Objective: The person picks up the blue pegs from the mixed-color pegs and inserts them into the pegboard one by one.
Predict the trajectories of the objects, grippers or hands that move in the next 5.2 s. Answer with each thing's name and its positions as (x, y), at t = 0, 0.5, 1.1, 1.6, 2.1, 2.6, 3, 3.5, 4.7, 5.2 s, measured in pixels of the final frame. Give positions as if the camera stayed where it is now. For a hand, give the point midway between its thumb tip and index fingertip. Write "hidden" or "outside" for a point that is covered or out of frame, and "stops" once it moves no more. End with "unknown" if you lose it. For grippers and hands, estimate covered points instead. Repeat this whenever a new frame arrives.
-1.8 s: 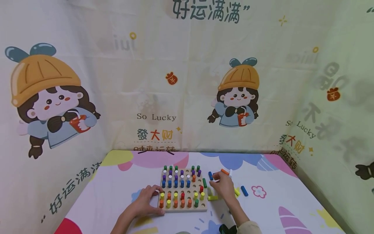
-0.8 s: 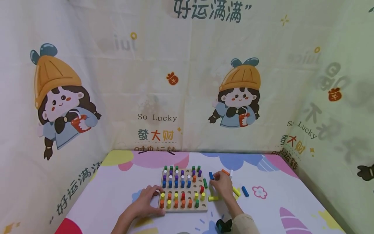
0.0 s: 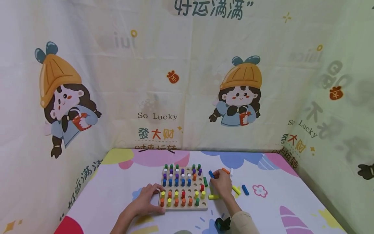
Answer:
blue peg: (212, 174) (212, 175) (212, 174) (209, 174) (206, 175) (202, 178) (200, 179) (198, 182) (195, 183) (195, 183)
right hand: (213, 179) (215, 179) (214, 179) (211, 179) (208, 180) (205, 183) (203, 183) (201, 184) (197, 180) (206, 183)

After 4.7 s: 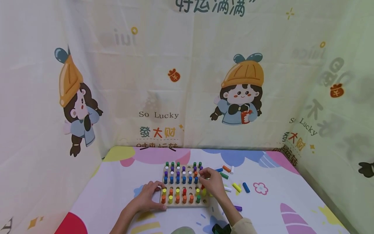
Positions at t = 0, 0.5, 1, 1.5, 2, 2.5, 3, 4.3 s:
right hand: (199, 178) (208, 181) (218, 183) (230, 184) (241, 188) (245, 190) (250, 193) (251, 193)

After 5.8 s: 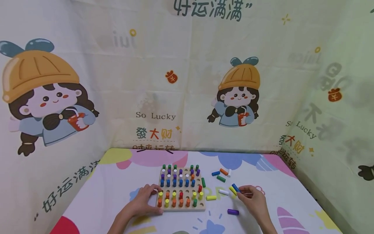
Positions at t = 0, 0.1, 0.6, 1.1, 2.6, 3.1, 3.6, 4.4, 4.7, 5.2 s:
blue peg: (236, 189) (235, 188) (231, 189) (226, 188) (214, 186) (211, 184) (207, 183) (201, 184) stops
right hand: (240, 194) (239, 195) (235, 195) (230, 194) (218, 191) (214, 189) (209, 187) (204, 185) (201, 183) (201, 183)

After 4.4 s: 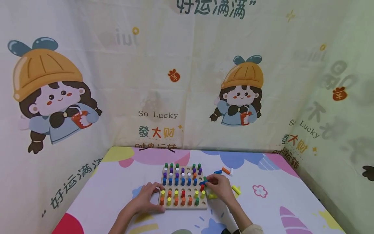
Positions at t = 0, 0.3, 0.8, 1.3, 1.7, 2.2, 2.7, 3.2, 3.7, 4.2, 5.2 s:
right hand: (206, 184) (204, 182) (203, 182) (208, 182) (213, 182) (218, 180) (221, 179) (222, 177) (220, 175) (219, 175) (217, 177)

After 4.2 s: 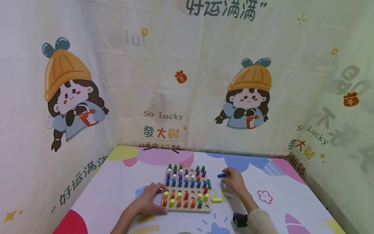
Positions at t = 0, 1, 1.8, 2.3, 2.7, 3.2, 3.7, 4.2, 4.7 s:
blue peg: (221, 175) (219, 178) (219, 177) (216, 177) (213, 178) (207, 179) (201, 179) (194, 180) (190, 183)
right hand: (224, 178) (221, 180) (219, 179) (216, 181) (213, 181) (207, 182) (200, 182) (193, 184) (189, 185)

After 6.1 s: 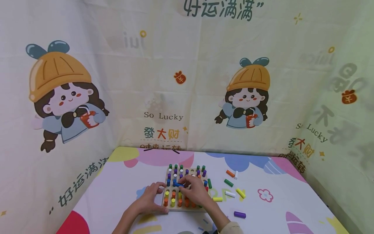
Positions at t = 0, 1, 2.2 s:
blue peg: (178, 185) (170, 188) (167, 189)
right hand: (177, 187) (169, 190) (166, 187)

